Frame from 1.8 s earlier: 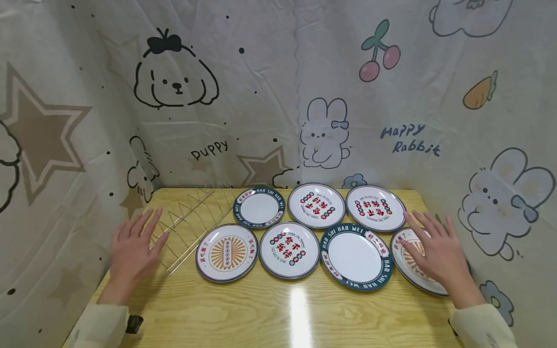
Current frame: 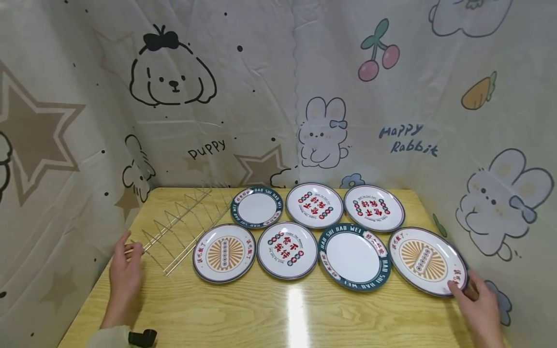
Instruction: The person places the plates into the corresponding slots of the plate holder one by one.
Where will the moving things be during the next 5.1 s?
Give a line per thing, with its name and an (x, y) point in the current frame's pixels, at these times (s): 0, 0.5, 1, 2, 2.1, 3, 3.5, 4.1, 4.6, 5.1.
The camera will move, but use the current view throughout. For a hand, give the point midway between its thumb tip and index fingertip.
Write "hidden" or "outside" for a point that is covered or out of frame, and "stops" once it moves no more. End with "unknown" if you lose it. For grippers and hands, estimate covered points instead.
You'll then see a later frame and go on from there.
white plate with orange sunburst: (426, 261) (427, 261) (426, 261) (427, 261) (427, 261) (431, 260) (431, 245) (386, 216) (328, 193) (288, 176)
right hand: (458, 274) (454, 279) (455, 280) (455, 280) (455, 281) (459, 276) (460, 262) (414, 226) (355, 195) (312, 175)

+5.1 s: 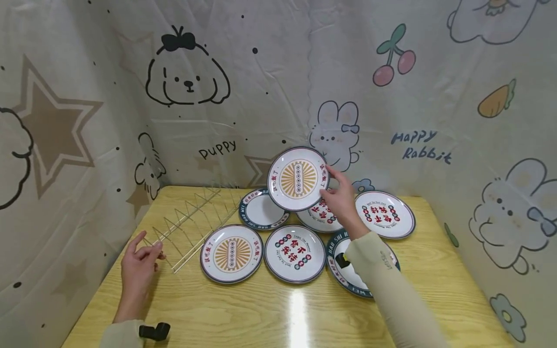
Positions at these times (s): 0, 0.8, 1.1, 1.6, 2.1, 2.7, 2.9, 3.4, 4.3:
white plate with orange sunburst: (298, 179) (264, 168) (254, 168) (247, 168) (247, 169) (241, 171) (242, 170) (239, 173) (233, 176)
right hand: (322, 178) (285, 164) (275, 164) (266, 163) (264, 164) (260, 171) (260, 172) (255, 176) (250, 182)

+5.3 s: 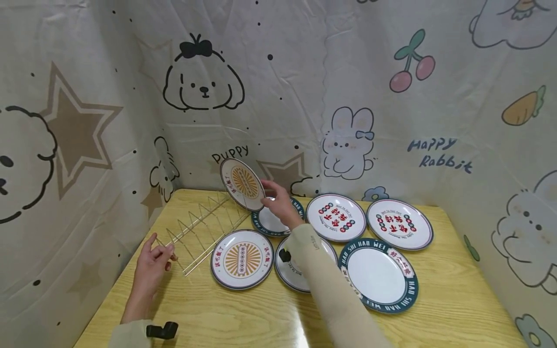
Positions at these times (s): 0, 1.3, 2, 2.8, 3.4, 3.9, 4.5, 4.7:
right hand: (260, 190) (256, 190) (287, 192) (419, 214) (439, 234) (428, 235) (424, 238) (424, 238)

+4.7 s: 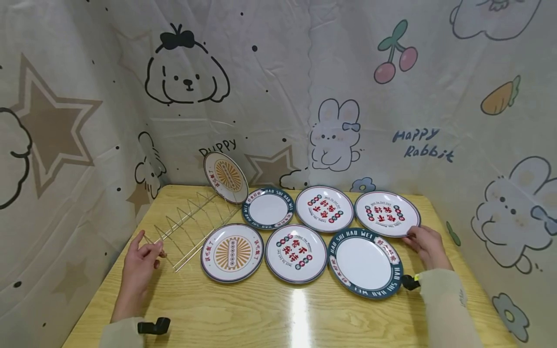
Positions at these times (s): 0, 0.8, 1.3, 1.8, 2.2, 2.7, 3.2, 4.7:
white plate with red characters: (387, 214) (401, 214) (396, 204) (381, 199) (371, 197) (352, 195) (335, 195) (282, 200)
right hand: (409, 227) (422, 228) (413, 218) (398, 211) (389, 206) (370, 206) (353, 207) (301, 211)

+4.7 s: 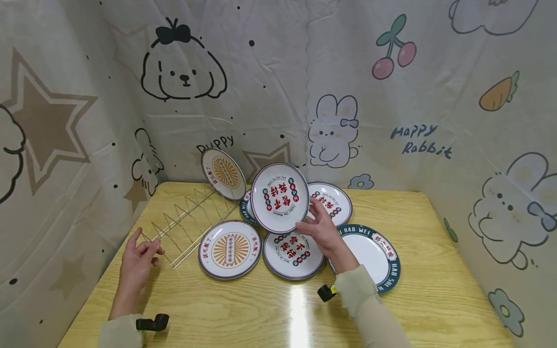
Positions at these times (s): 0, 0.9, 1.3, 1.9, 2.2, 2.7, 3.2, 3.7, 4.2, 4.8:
white plate with red characters: (279, 197) (254, 197) (247, 196) (239, 191) (236, 190) (231, 189) (227, 188) (225, 185) (222, 182) (221, 181)
right hand: (298, 208) (272, 209) (264, 206) (254, 202) (251, 201) (247, 201) (242, 198) (243, 193) (242, 189) (240, 189)

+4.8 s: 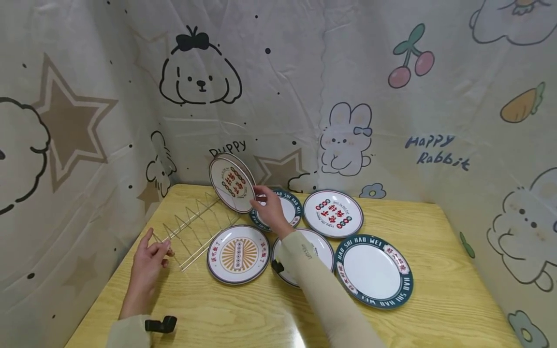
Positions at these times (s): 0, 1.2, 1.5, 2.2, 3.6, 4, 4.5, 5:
right hand: (251, 193) (247, 196) (248, 197) (275, 203) (422, 259) (417, 266) (410, 265) (405, 269)

